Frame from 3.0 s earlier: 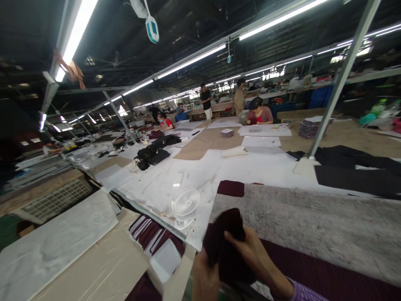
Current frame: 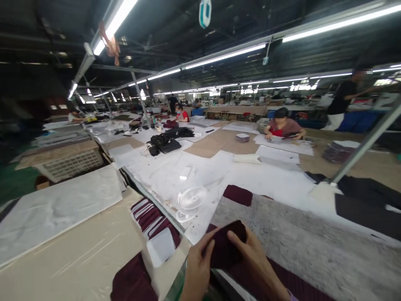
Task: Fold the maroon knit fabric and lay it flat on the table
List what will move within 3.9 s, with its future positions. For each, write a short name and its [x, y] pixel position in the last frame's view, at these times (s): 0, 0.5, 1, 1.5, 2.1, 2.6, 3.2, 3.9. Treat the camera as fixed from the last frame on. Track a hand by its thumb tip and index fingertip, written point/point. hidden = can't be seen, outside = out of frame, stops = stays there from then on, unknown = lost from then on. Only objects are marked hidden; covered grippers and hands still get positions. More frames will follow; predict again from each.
stack of maroon knit fabric pieces: [226, 246] [239, 250] [233, 252] [228, 257] [227, 256] [224, 262] stops
left hand: [220, 243]/[224, 235] [227, 236]/[223, 222] [221, 236]/[218, 223] [213, 242]/[209, 227] [217, 240]/[215, 231] [190, 232]/[208, 222] [206, 255]/[208, 224] [213, 248]/[210, 230]
right hand: [227, 232]/[226, 229] [246, 228]/[245, 216] [248, 235]/[247, 217] [251, 241]/[246, 226] [239, 248]/[235, 243] [236, 244]/[227, 226] [230, 247]/[222, 228] [234, 241]/[235, 226]

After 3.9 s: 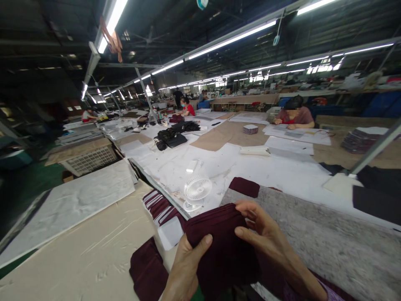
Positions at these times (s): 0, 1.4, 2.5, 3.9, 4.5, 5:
stack of maroon knit fabric pieces: [222, 247] [216, 244] [215, 248] [211, 248] stops
left hand: [213, 233]/[211, 217] [183, 220]/[203, 209] [203, 236]/[202, 219] [181, 216]/[196, 212] [177, 220]/[194, 208] [198, 233]/[202, 222]
right hand: [234, 227]/[236, 214] [224, 227]/[222, 226] [229, 231]/[228, 215] [221, 232]/[216, 218] [219, 230]/[214, 218] [223, 228]/[223, 212]

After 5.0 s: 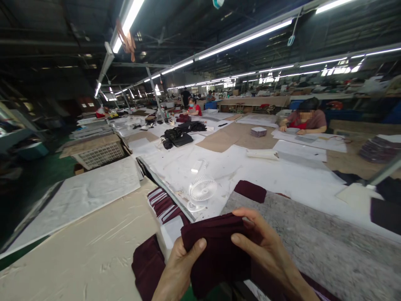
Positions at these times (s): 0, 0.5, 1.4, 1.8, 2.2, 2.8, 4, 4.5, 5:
stack of maroon knit fabric pieces: [217, 251] [217, 250] [215, 253] [217, 257] [216, 261] [216, 260] [214, 251] [209, 253] [207, 251]
left hand: [205, 237]/[209, 225] [207, 235]/[211, 225] [193, 226]/[198, 229] [193, 225]/[203, 228] [192, 228]/[196, 230] [182, 228]/[200, 224] [205, 241]/[207, 224] [205, 243]/[209, 237] [201, 244]/[206, 237]
right hand: [232, 233]/[232, 217] [226, 238]/[219, 226] unknown

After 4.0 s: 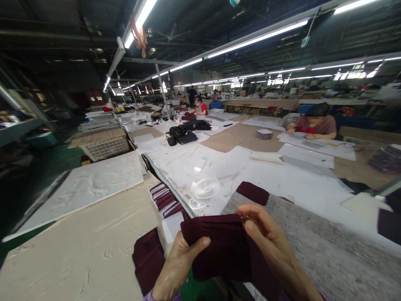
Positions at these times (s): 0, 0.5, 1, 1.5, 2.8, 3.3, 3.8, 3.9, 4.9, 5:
stack of maroon knit fabric pieces: [218, 246] [213, 247] [211, 245] [207, 250] [212, 251] [206, 252] [203, 247] [204, 243] [216, 236] [217, 236]
left hand: [209, 236]/[212, 220] [209, 237]/[213, 232] [205, 238]/[210, 232] [206, 240]/[215, 231] [209, 247]/[217, 248] unknown
right hand: [243, 219]/[237, 213] [228, 229]/[232, 241] [223, 241]/[244, 245] [221, 238]/[222, 239] [230, 234]/[222, 254] [235, 259]/[222, 262] [224, 262]/[229, 267] [222, 258]/[227, 255] [227, 233]/[220, 226] [230, 236]/[224, 231]

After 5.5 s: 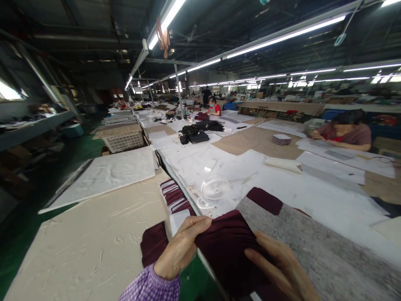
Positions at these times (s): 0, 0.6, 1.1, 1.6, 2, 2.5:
left hand: [209, 218]/[207, 221] [210, 217]/[207, 222] [192, 203]/[198, 208] [205, 209]/[211, 222] [208, 215]/[216, 231] [197, 207]/[215, 214]
right hand: [245, 247]/[248, 261] [248, 251]/[249, 264] [261, 260]/[250, 254] unknown

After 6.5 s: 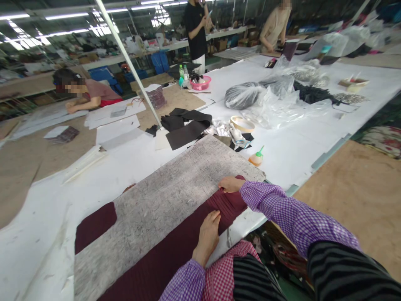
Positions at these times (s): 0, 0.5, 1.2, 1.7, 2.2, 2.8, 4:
stack of maroon knit fabric pieces: [228, 203] [230, 202] [231, 199] [235, 196] [231, 196] stops
left hand: [214, 226]/[222, 215] [218, 218]/[226, 208] [227, 214]/[233, 203] [223, 213]/[231, 205] [225, 213]/[232, 204] [220, 212]/[227, 201] [232, 214]/[233, 200]
right hand: [221, 192]/[221, 189] [221, 192]/[220, 189] [221, 189]/[218, 183] [243, 181]/[244, 178] [234, 199]/[234, 193] [230, 187]/[229, 184] [229, 187]/[228, 177]

